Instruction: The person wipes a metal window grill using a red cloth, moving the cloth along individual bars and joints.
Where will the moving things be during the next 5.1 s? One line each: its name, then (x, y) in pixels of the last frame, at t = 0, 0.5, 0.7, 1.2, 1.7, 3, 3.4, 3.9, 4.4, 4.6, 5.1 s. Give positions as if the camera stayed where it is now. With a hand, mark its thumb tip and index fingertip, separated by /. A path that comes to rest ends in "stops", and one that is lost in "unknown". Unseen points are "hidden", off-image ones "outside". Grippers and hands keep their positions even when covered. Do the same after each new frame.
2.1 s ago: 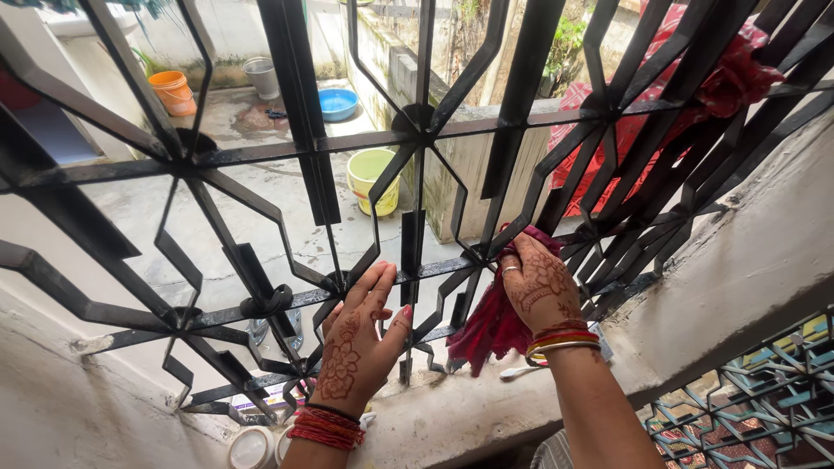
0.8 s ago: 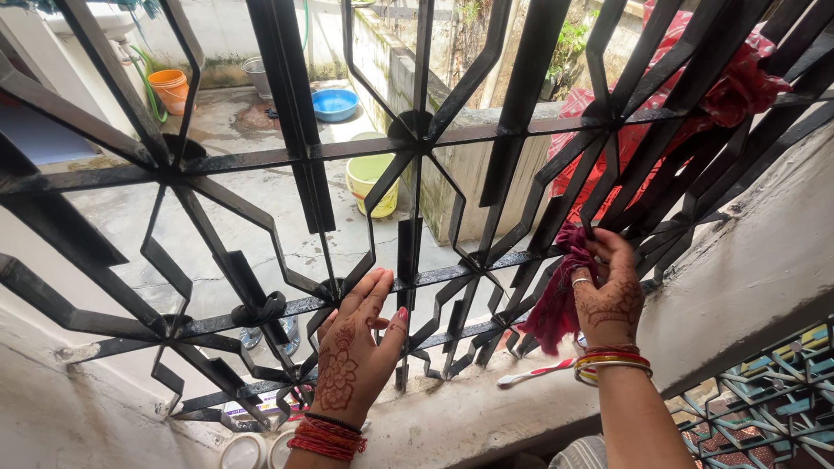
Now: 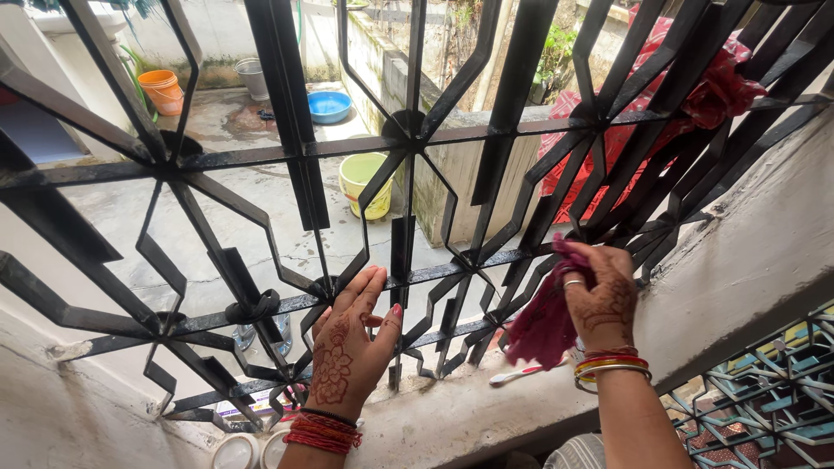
dark red cloth: (547, 313) (539, 320) (553, 309) (554, 330) (522, 322) (486, 313) (473, 333) (506, 309) (476, 316) (465, 340) (506, 244)
right hand: (567, 270)/(568, 243) (580, 267)/(578, 238) (570, 266)/(574, 233) (581, 263)/(593, 240) (539, 277)/(538, 254) (499, 281)/(492, 255) (492, 281)/(491, 261) (529, 264)/(529, 230) (487, 271)/(485, 244) (490, 281)/(485, 247) (513, 185)/(533, 166)

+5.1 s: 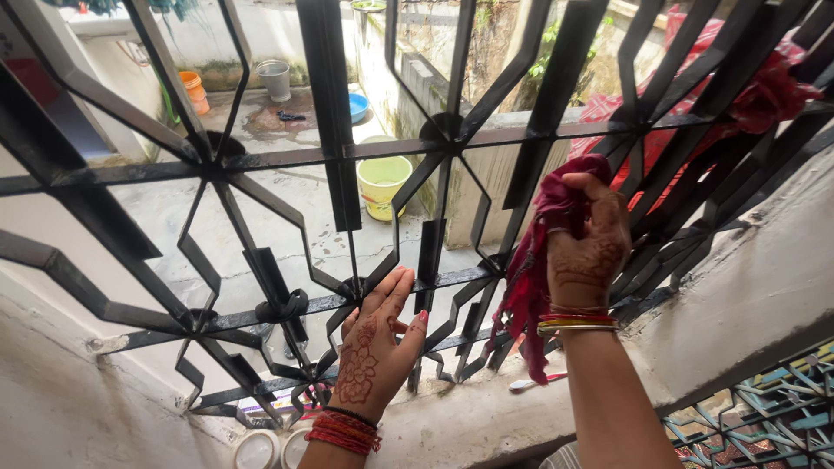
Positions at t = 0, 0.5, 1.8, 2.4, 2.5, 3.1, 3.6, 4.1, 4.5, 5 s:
dark red cloth: (537, 254) (530, 280) (468, 327) (454, 341) (445, 337) (469, 340) (436, 324) (419, 345) (428, 341) (442, 322)
left hand: (423, 321)/(411, 273) (422, 319)/(406, 271) (426, 317)/(411, 268) (428, 315)/(412, 266) (429, 315)/(414, 266) (428, 316)/(413, 268) (423, 316)/(407, 264) (421, 320)/(404, 260) (413, 344)/(398, 304) (422, 327)/(419, 309)
right hand: (546, 193)/(569, 174) (553, 233)/(568, 180) (498, 281)/(495, 258) (482, 300)/(484, 261) (465, 296)/(469, 255) (490, 297)/(479, 264) (458, 306)/(464, 263) (419, 282)/(425, 274) (435, 300)/(429, 295) (461, 342)/(456, 320)

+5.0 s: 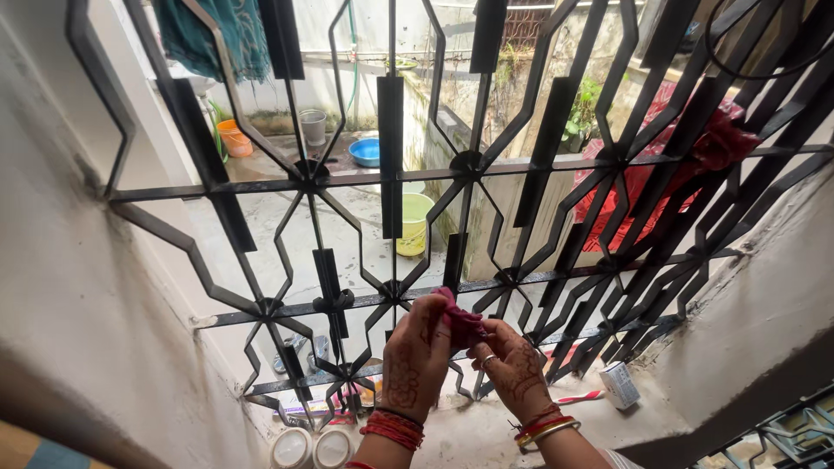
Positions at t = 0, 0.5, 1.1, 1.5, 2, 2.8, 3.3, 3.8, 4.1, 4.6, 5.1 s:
dark red cloth: (460, 322) (461, 308) (439, 326) (428, 302) (433, 301) (452, 285) (440, 324) (447, 317) (449, 315) (437, 364) (418, 318)
left hand: (443, 319)/(441, 305) (460, 313)/(449, 268) (417, 326)/(413, 299) (427, 329)/(407, 265) (438, 341)/(407, 274) (448, 309)/(439, 278) (462, 375)/(450, 325) (454, 336)/(444, 299) (454, 350)/(443, 307) (435, 368)/(424, 348) (418, 352)/(409, 315)
right hand: (476, 343)/(472, 326) (470, 334)/(462, 319) (464, 332)/(464, 307) (439, 337)/(445, 290) (443, 355)/(455, 292) (468, 313)/(466, 275) (470, 332)/(464, 313) (461, 317)/(460, 297) (455, 338)/(456, 306) (443, 358)/(451, 344) (429, 336)/(427, 307)

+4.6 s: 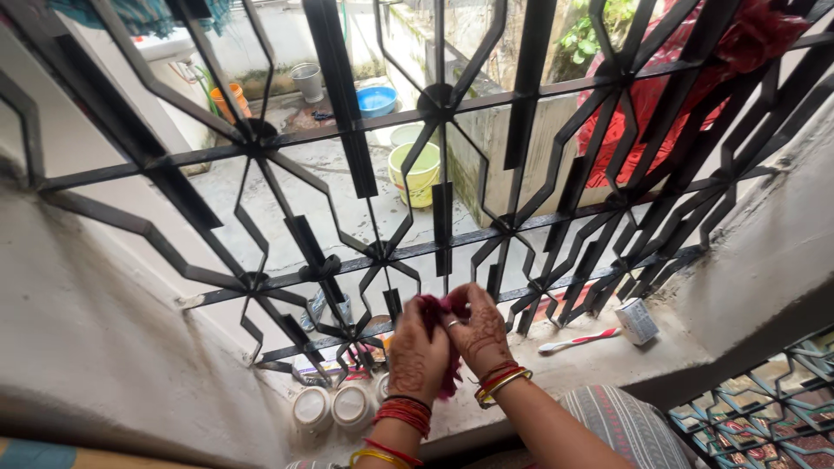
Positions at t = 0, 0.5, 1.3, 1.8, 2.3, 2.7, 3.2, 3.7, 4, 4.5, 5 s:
dark red cloth: (438, 319) (414, 275) (481, 337) (492, 268) (483, 263) (473, 293) (520, 267) (512, 263) (514, 271) (509, 264) (497, 276)
left hand: (435, 324)/(423, 305) (416, 309)/(405, 272) (469, 295)/(467, 284) (474, 267)/(474, 252) (483, 283)/(481, 246) (480, 313)/(461, 277) (518, 306)/(498, 266) (524, 303)/(507, 266) (529, 310)/(510, 269) (498, 299)/(498, 263) (515, 316)/(499, 269)
right hand: (444, 313)/(451, 299) (427, 293)/(422, 263) (482, 294)/(498, 275) (503, 267)/(520, 252) (490, 280)/(491, 266) (479, 301)/(479, 289) (537, 262)/(551, 240) (534, 275)/(534, 237) (530, 286)/(538, 260) (516, 285)/(521, 246) (503, 290)/(510, 274)

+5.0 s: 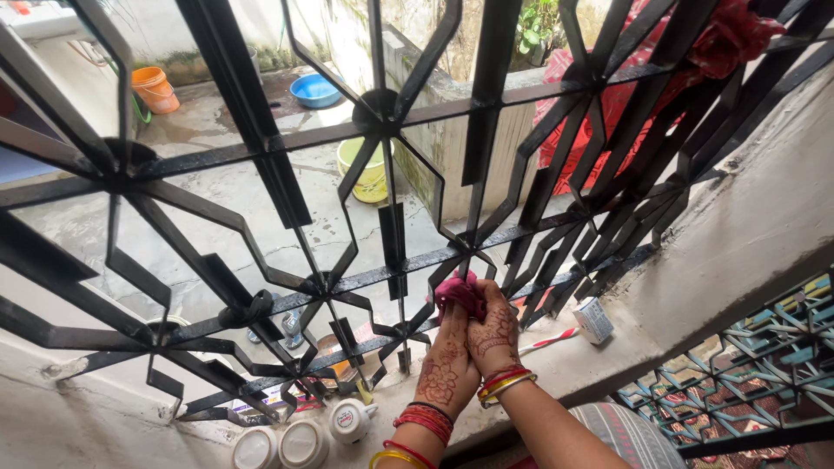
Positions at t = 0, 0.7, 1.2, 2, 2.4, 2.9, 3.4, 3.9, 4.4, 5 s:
dark red cloth: (457, 293) (433, 345) (417, 341) (377, 347) (371, 358) (340, 369) (335, 362) (285, 352) (294, 359) (246, 342)
left hand: (479, 339)/(459, 289) (437, 379)/(420, 356) (416, 378)/(407, 371) (377, 379)/(364, 350) (372, 402)/(351, 384) (349, 414)/(310, 364) (349, 402)/(318, 360) (293, 364)/(265, 327) (336, 365)/(315, 350) (259, 353)/(220, 324)
right hand: (464, 307)/(471, 288) (445, 364)/(450, 321) (424, 372)/(419, 328) (386, 383)/(377, 335) (372, 388)/(362, 362) (357, 417)/(332, 358) (346, 404)/(328, 351) (325, 376)/(323, 328) (324, 404)/(314, 348) (327, 379)/(328, 323)

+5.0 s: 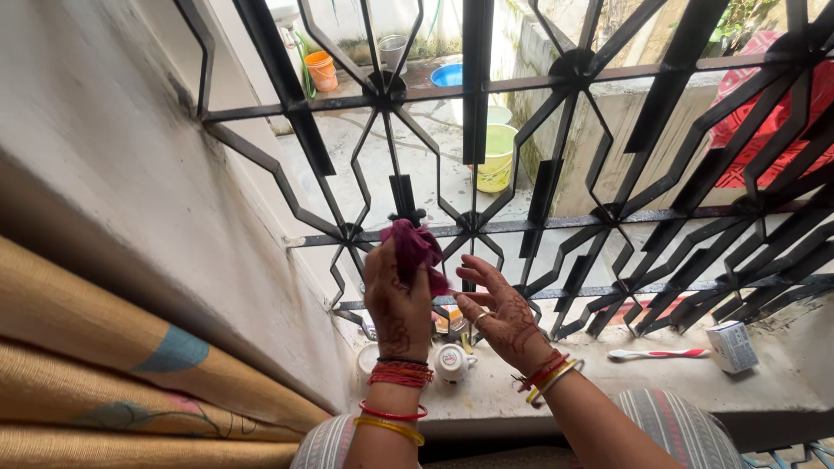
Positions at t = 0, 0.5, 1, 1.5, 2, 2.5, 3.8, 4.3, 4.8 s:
dark red cloth: (414, 250) (438, 251) (366, 252) (390, 244) (448, 235) (472, 224) (532, 225) (598, 280) (590, 213)
left hand: (421, 262)/(400, 231) (434, 268)/(429, 243) (376, 270)/(360, 234) (410, 260)/(393, 237) (457, 254)/(448, 222) (496, 240)/(473, 227) (579, 249)/(562, 220) (584, 295)/(563, 258) (574, 273)/(575, 220)
right hand: (461, 302)/(466, 261) (466, 292)/(463, 269) (507, 274)/(502, 256) (496, 280)/(502, 254) (487, 292)/(497, 248) (491, 301)/(496, 247) (562, 248)/(564, 214) (616, 253)/(631, 233) (596, 237)/(621, 172)

